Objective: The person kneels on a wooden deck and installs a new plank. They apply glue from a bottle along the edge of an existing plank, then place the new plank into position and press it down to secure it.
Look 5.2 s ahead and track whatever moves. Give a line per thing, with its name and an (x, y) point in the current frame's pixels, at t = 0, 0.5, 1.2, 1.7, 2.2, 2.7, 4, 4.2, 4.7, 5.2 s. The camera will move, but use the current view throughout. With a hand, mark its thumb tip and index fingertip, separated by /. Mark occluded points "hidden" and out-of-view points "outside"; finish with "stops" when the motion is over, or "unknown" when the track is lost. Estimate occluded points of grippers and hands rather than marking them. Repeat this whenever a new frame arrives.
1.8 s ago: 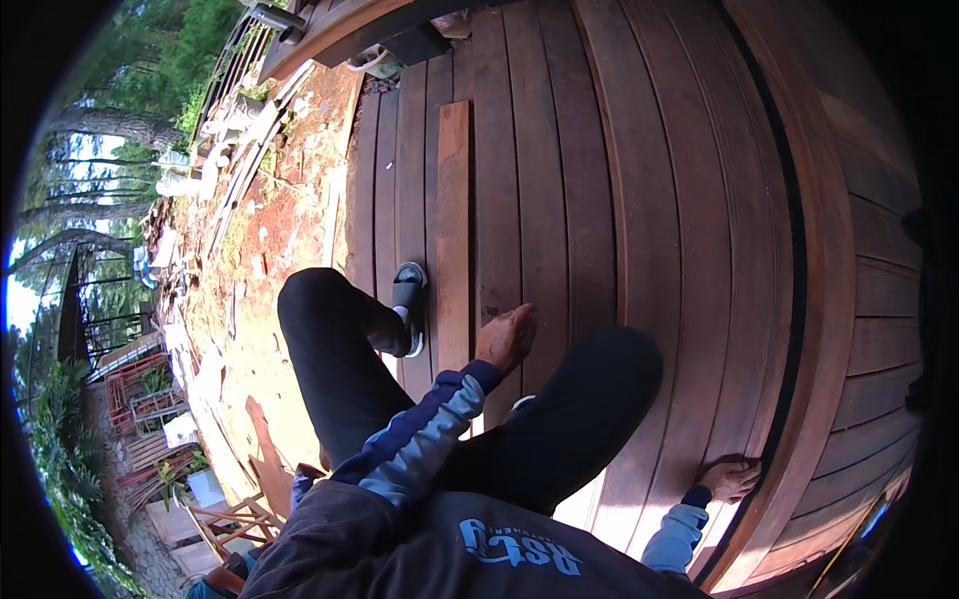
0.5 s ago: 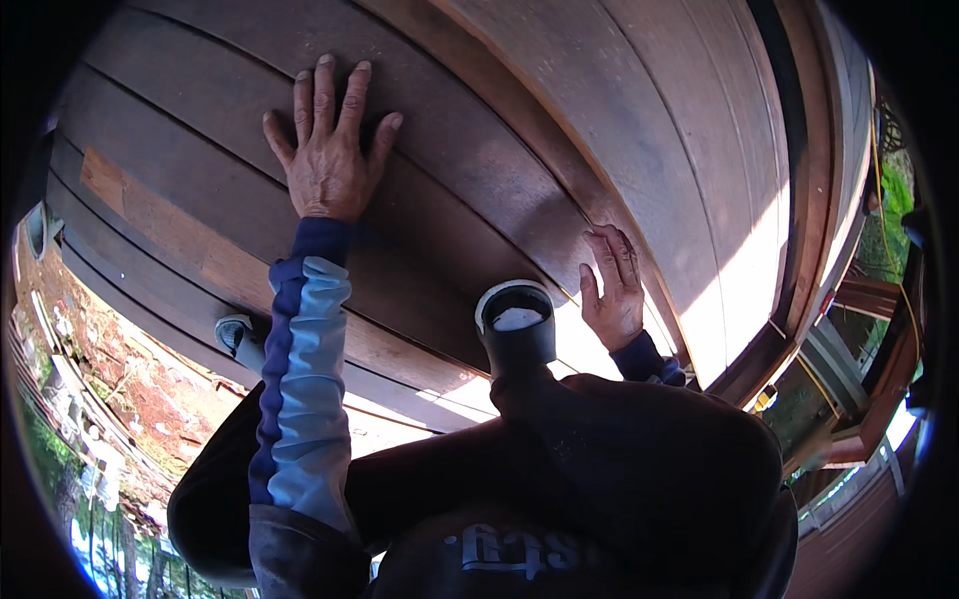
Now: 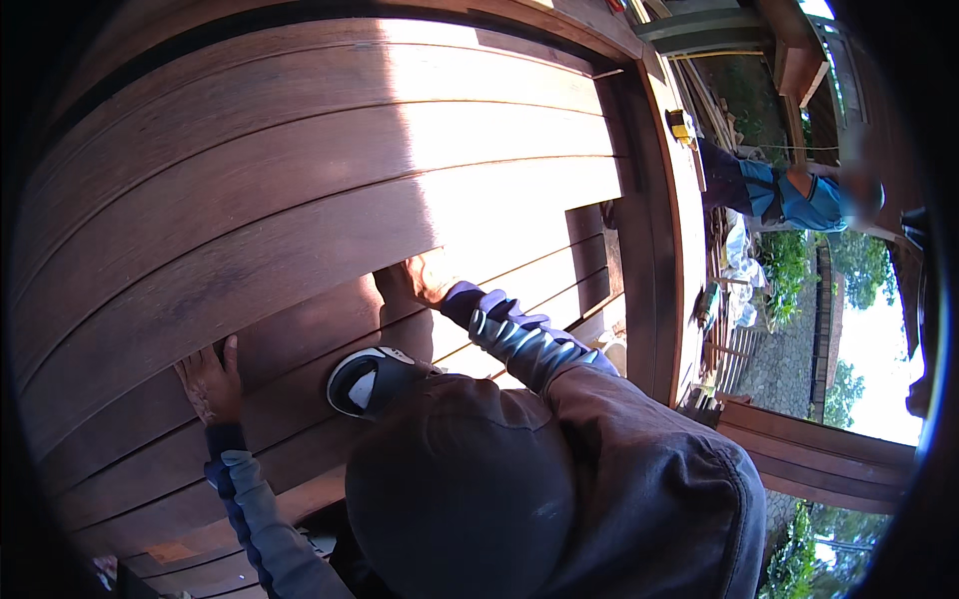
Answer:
long narrow wooden plank: hidden hidden hidden hidden hidden (211, 314) (209, 375) (202, 339) (219, 360) (200, 345)
left hand: (227, 339)/(200, 323) (208, 329)/(189, 322) (207, 330)/(191, 318) (198, 339)/(194, 329) (210, 350)/(207, 342) (232, 345)/(212, 314) (206, 402)/(198, 394) (195, 375)/(187, 365) (217, 391)/(206, 381) (201, 378)/(184, 353)
right hand: (401, 274)/(400, 256) (404, 245)/(405, 228) (406, 253)/(410, 237) (421, 263)/(419, 238) (439, 271)/(435, 242) (432, 242)/(434, 212) (472, 258)/(463, 230) (477, 254)/(467, 227) (472, 253)/(460, 229) (472, 257)/(459, 238)

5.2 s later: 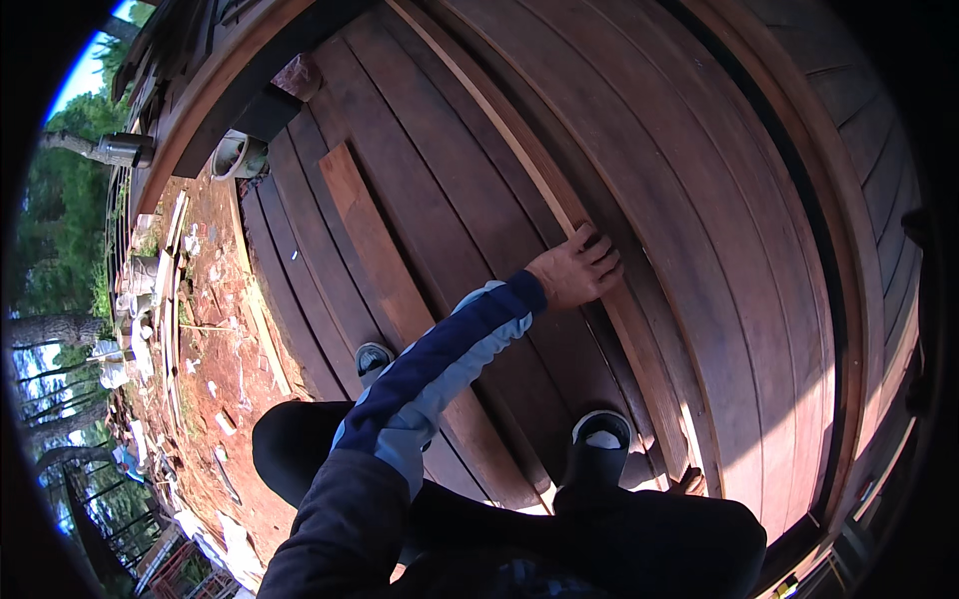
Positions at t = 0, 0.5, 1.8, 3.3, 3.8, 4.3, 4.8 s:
long narrow wooden plank: (602, 270) (610, 277) (521, 305) (542, 237) (564, 239) stops
left hand: (594, 280)/(617, 265) (604, 290)/(621, 272) (530, 302)/(566, 270) (591, 325)/(597, 285) (615, 308)/(604, 285) (606, 307)/(606, 290) (616, 311)/(610, 292)
right hand: (667, 484)/(680, 470) (671, 484)/(679, 471) (638, 457)/(647, 445) (657, 372)/(659, 357) (675, 223)/(664, 197) (628, 159)/(618, 133) (607, 132)/(604, 102)

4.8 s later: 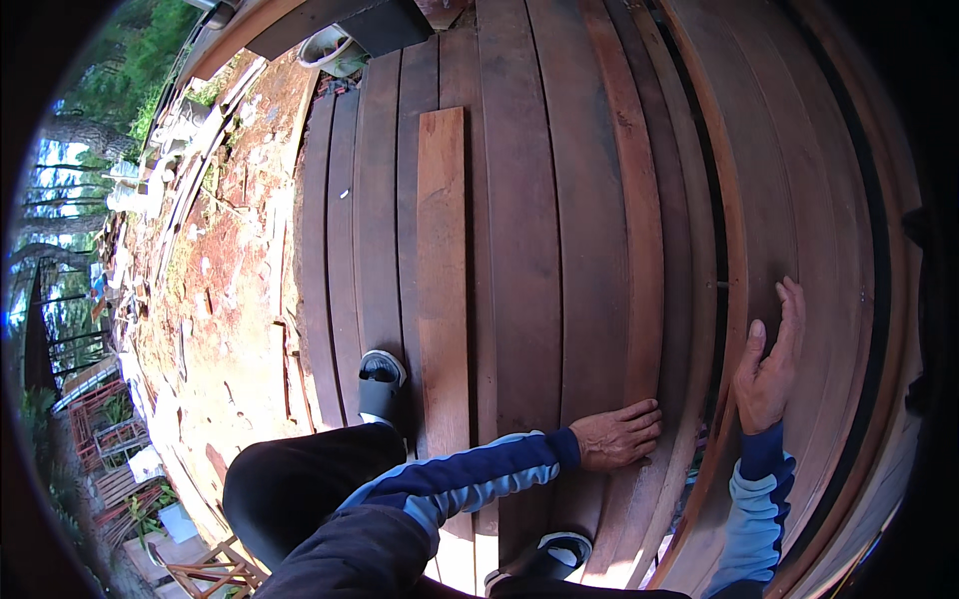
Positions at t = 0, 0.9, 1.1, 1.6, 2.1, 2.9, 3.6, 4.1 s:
left hand: (645, 460)/(650, 438) outside outside outside outside outside stops
right hand: (764, 325)/(781, 290) (739, 349)/(756, 320) (727, 370)/(749, 335) (694, 30)/(753, 26) unknown

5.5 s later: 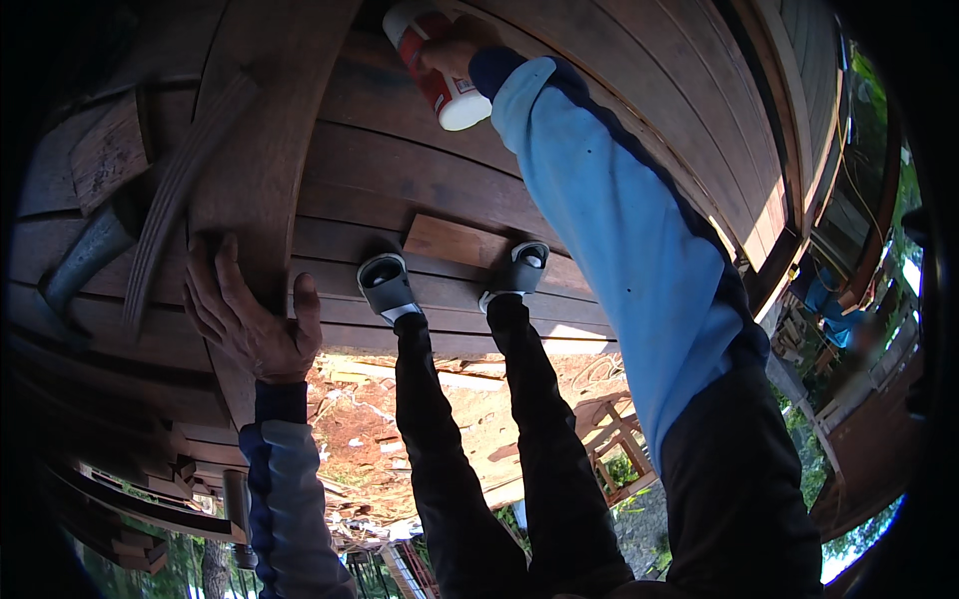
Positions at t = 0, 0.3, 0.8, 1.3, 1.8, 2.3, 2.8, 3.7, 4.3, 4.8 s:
white glue bottle with red label: (435, 63) (441, 66) (449, 60) (453, 59) (454, 42) (435, 24) (440, 25) (442, 25) (439, 34) (446, 35)
right hand: (409, 68)/(436, 48) (407, 81)/(426, 63) (430, 76)/(451, 64) (429, 89)/(450, 71) (446, 58)/(463, 31) (462, 33)/(468, 28) (460, 41)/(478, 34) (453, 34)/(479, 25) (450, 44)/(456, 18) (454, 33)/(465, 19)

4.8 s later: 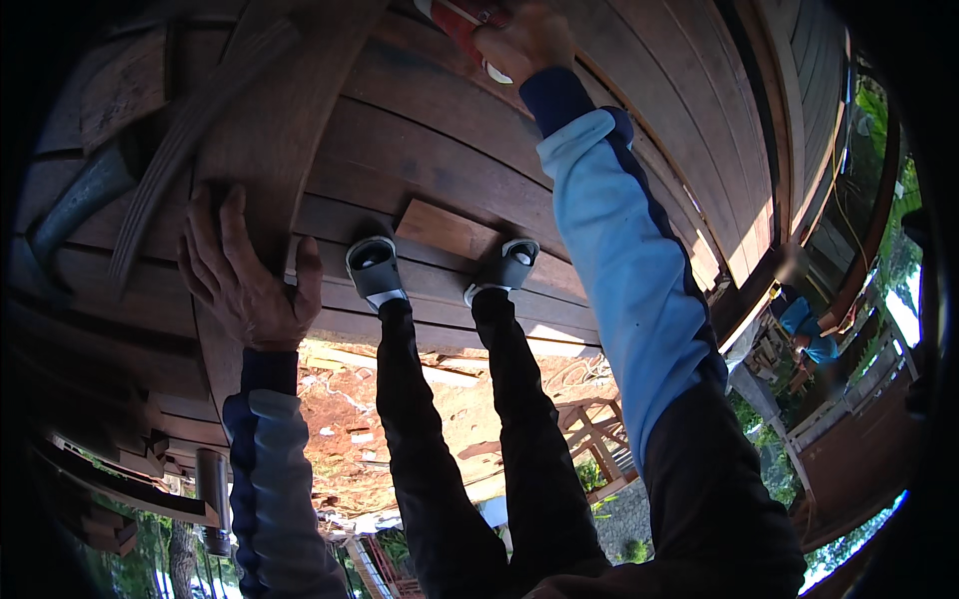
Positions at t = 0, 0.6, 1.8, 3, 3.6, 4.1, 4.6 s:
left hand: (309, 239)/(235, 184) (307, 240)/(235, 187) (309, 241)/(232, 190) (309, 242)/(233, 186) (306, 243)/(235, 188) (450, 42)/(457, 56) (454, 26)/(463, 25)
right hand: (481, 23)/(492, 11) (491, 28)/(497, 16) (478, 53)/(481, 35) (470, 50)/(484, 39) (471, 41)/(487, 42) (475, 55)/(486, 58) (475, 49)/(486, 52)

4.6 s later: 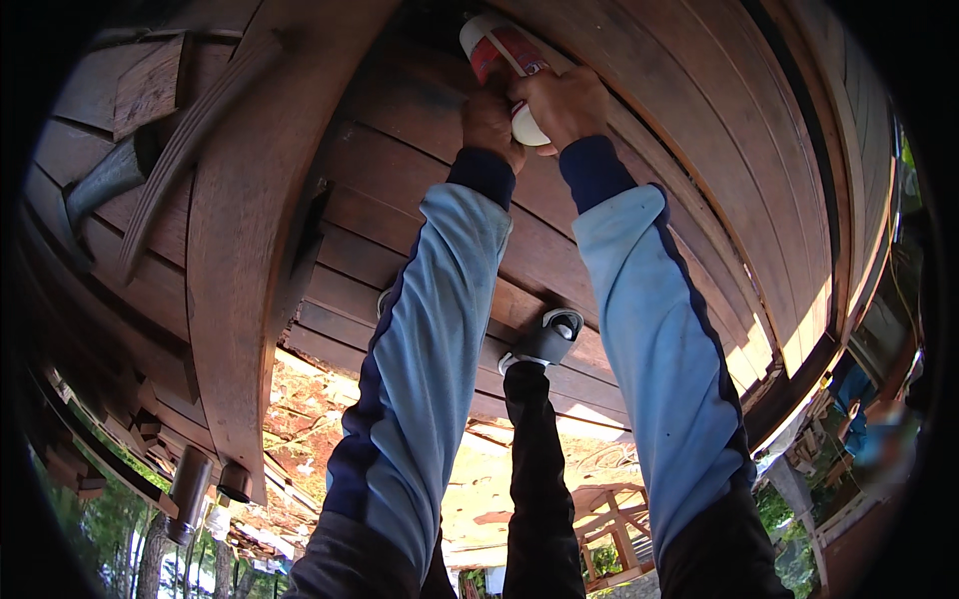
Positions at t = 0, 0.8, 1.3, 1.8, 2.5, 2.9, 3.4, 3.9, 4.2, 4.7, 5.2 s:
white glue bottle with red label: (505, 69) (503, 60) (501, 70) (505, 76) (513, 96) (527, 127) (601, 191) (689, 270) (704, 274) stops
left hand: (497, 65)/(510, 66) (504, 56)/(517, 57) (495, 60)/(514, 68) (499, 66)/(515, 77) (520, 98)/(518, 110) (540, 139)/(526, 139) (619, 212)/(588, 209) (695, 277)/(675, 278) (704, 269)/(698, 277) (699, 262)/(704, 267) (700, 263)/(708, 265)
right hand: (515, 89)/(531, 96) (516, 75)/(534, 88) (510, 90)/(528, 100) (514, 97)/(534, 109) (533, 134)/(532, 136) (545, 171)/(537, 168) (609, 235)/(595, 224) (691, 301)/(677, 292) (709, 301)/(696, 292) (718, 298)/(712, 297) (720, 296)/(716, 295)

